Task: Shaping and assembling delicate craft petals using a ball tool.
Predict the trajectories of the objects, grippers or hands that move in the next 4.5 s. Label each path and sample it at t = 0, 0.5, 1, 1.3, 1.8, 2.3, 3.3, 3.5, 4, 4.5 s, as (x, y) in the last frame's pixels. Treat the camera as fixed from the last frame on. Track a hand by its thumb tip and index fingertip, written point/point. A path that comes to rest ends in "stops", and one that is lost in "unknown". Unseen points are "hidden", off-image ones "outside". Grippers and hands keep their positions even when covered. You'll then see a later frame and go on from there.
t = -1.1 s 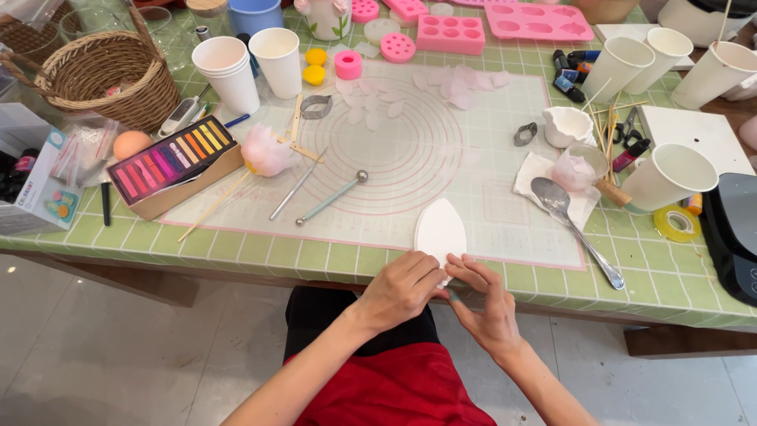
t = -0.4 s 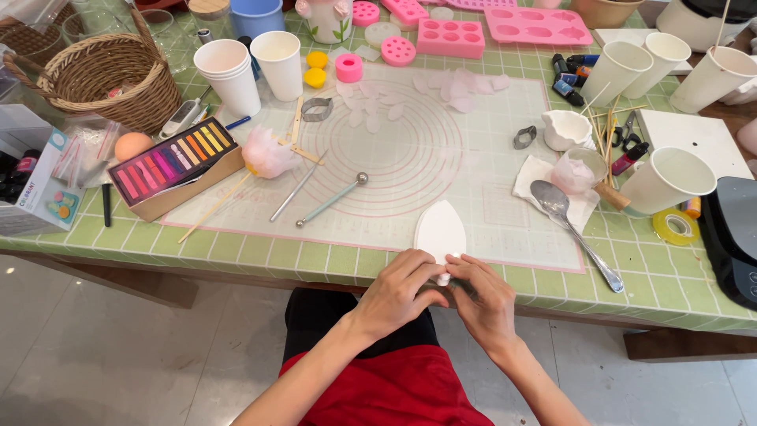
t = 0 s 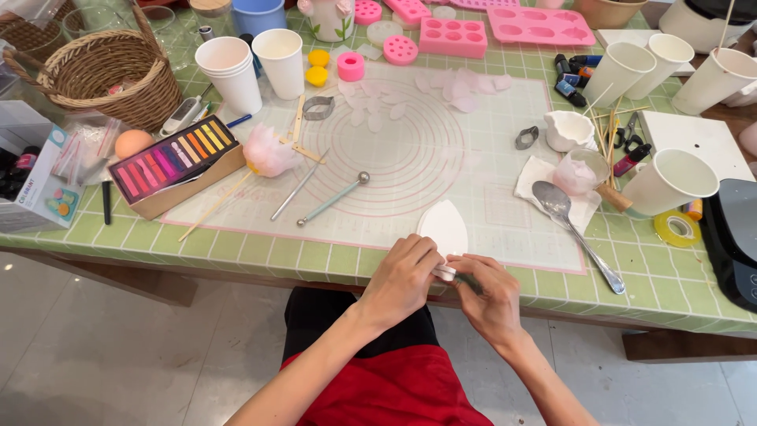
left hand: (431, 274)/(438, 266) (427, 265)/(432, 265) (430, 262)/(434, 260) (436, 277)/(447, 248) (425, 263)/(430, 259) (425, 257)/(430, 253) (442, 271)/(437, 256) (440, 269)/(434, 256) (441, 265)/(438, 251) (440, 264)/(438, 251)
right hand: (458, 279)/(455, 265) (456, 285)/(457, 253) (464, 271)/(456, 254) (470, 268)/(460, 252) (463, 276)/(460, 253) (460, 272)/(453, 250) (463, 272)/(455, 245) (460, 267)/(454, 246) (461, 262)/(455, 243) (461, 261)/(455, 243)

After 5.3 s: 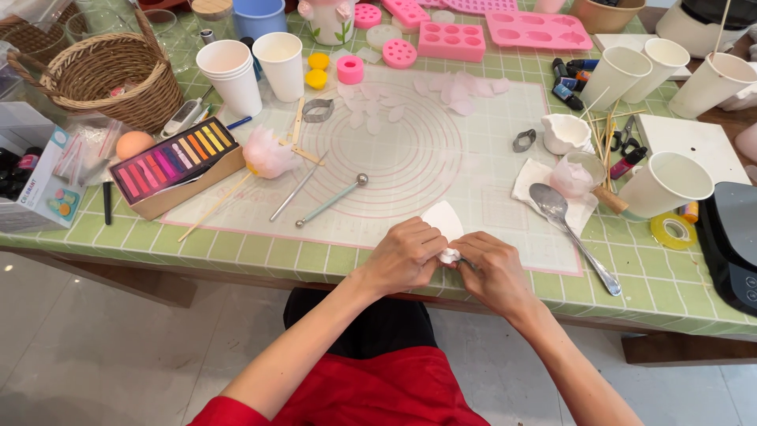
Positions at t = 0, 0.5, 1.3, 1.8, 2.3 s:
left hand: (437, 256)/(435, 254) (433, 256)/(435, 252) (444, 273)/(435, 266) (439, 217)/(425, 234) (436, 204)/(429, 223)
right hand: (461, 262)/(450, 248) (461, 262)/(451, 246) (482, 273)/(479, 256) (455, 264)/(446, 271) (444, 261)/(434, 275)

